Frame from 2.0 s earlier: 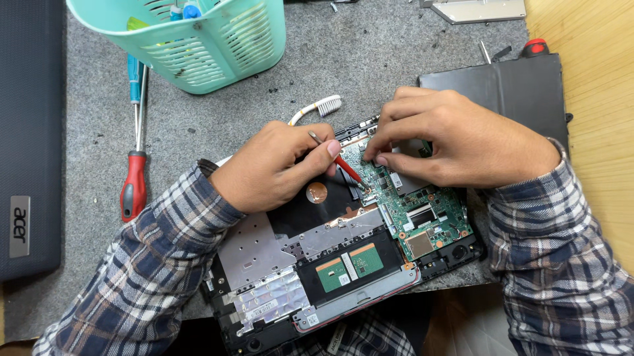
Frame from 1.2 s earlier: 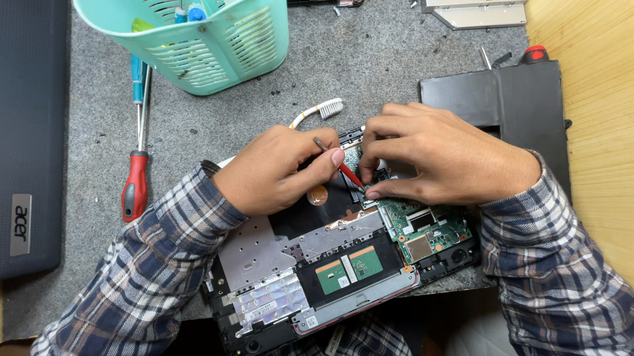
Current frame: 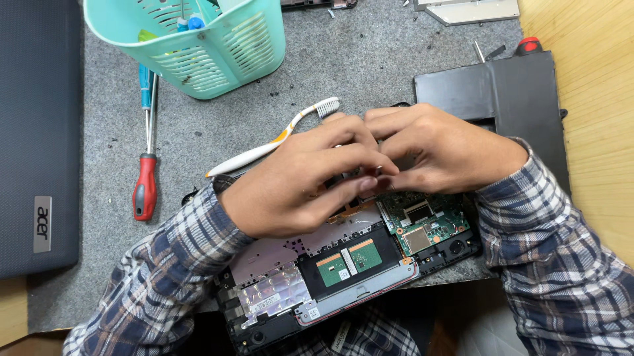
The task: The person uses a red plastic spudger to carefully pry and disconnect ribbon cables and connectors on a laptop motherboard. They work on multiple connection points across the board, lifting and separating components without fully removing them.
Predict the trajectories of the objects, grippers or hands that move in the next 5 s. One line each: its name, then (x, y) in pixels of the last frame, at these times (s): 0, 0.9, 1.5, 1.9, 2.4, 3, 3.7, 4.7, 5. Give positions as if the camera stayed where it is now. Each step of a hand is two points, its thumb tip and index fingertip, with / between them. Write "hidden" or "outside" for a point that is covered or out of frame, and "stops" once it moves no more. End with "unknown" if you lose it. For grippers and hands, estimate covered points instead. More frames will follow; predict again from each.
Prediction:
thin red spudger tool: (375, 173) (370, 165) (367, 159) (371, 151) (373, 153) (378, 183) (382, 182) (380, 177) (377, 176)
left hand: (373, 180)/(387, 172) (381, 185)/(394, 182) (393, 175)/(353, 164) (382, 157)/(371, 156) (381, 161)/(375, 162) (378, 179)/(383, 184) (379, 181)/(382, 186) (386, 185)/(370, 176) (379, 188)/(363, 181)
right hand: (372, 191)/(372, 183) (376, 187)/(377, 189) (362, 184)/(388, 180) (359, 179)/(386, 173) (357, 180)/(383, 175) (372, 188)/(380, 179) (372, 195)/(372, 188) (375, 183)/(407, 179) (367, 188)/(404, 183)

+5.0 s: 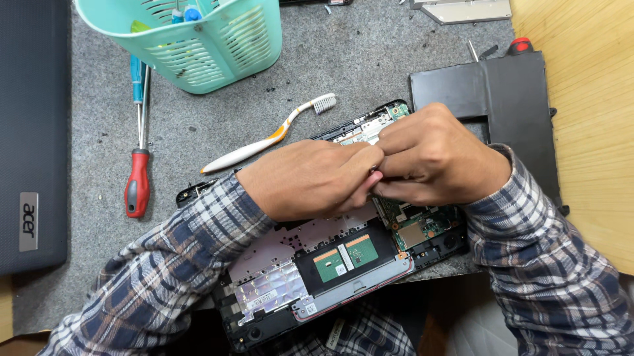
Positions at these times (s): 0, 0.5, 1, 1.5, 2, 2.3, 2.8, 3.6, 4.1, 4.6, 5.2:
thin red spudger tool: (372, 172) (305, 132) (303, 133) (317, 173) (323, 181) (326, 182) (317, 173) (322, 163) (318, 165) stops
left hand: (375, 184)/(359, 176) (310, 108)/(280, 140) (309, 112)/(299, 140) (318, 161)/(307, 175) (329, 172)/(303, 183) (330, 175)/(309, 183) (326, 165)/(307, 183) (326, 148)/(314, 172) (323, 148)/(312, 175) stops
right hand: (363, 183)/(399, 178) (373, 120)/(372, 116) (363, 151)/(357, 137) (357, 152)/(351, 134) (359, 147)/(353, 134) (358, 145)/(355, 133) (359, 148)/(356, 137) (349, 212)/(346, 199) (342, 215)/(344, 207) (344, 217)/(349, 207) (349, 197)/(341, 197)

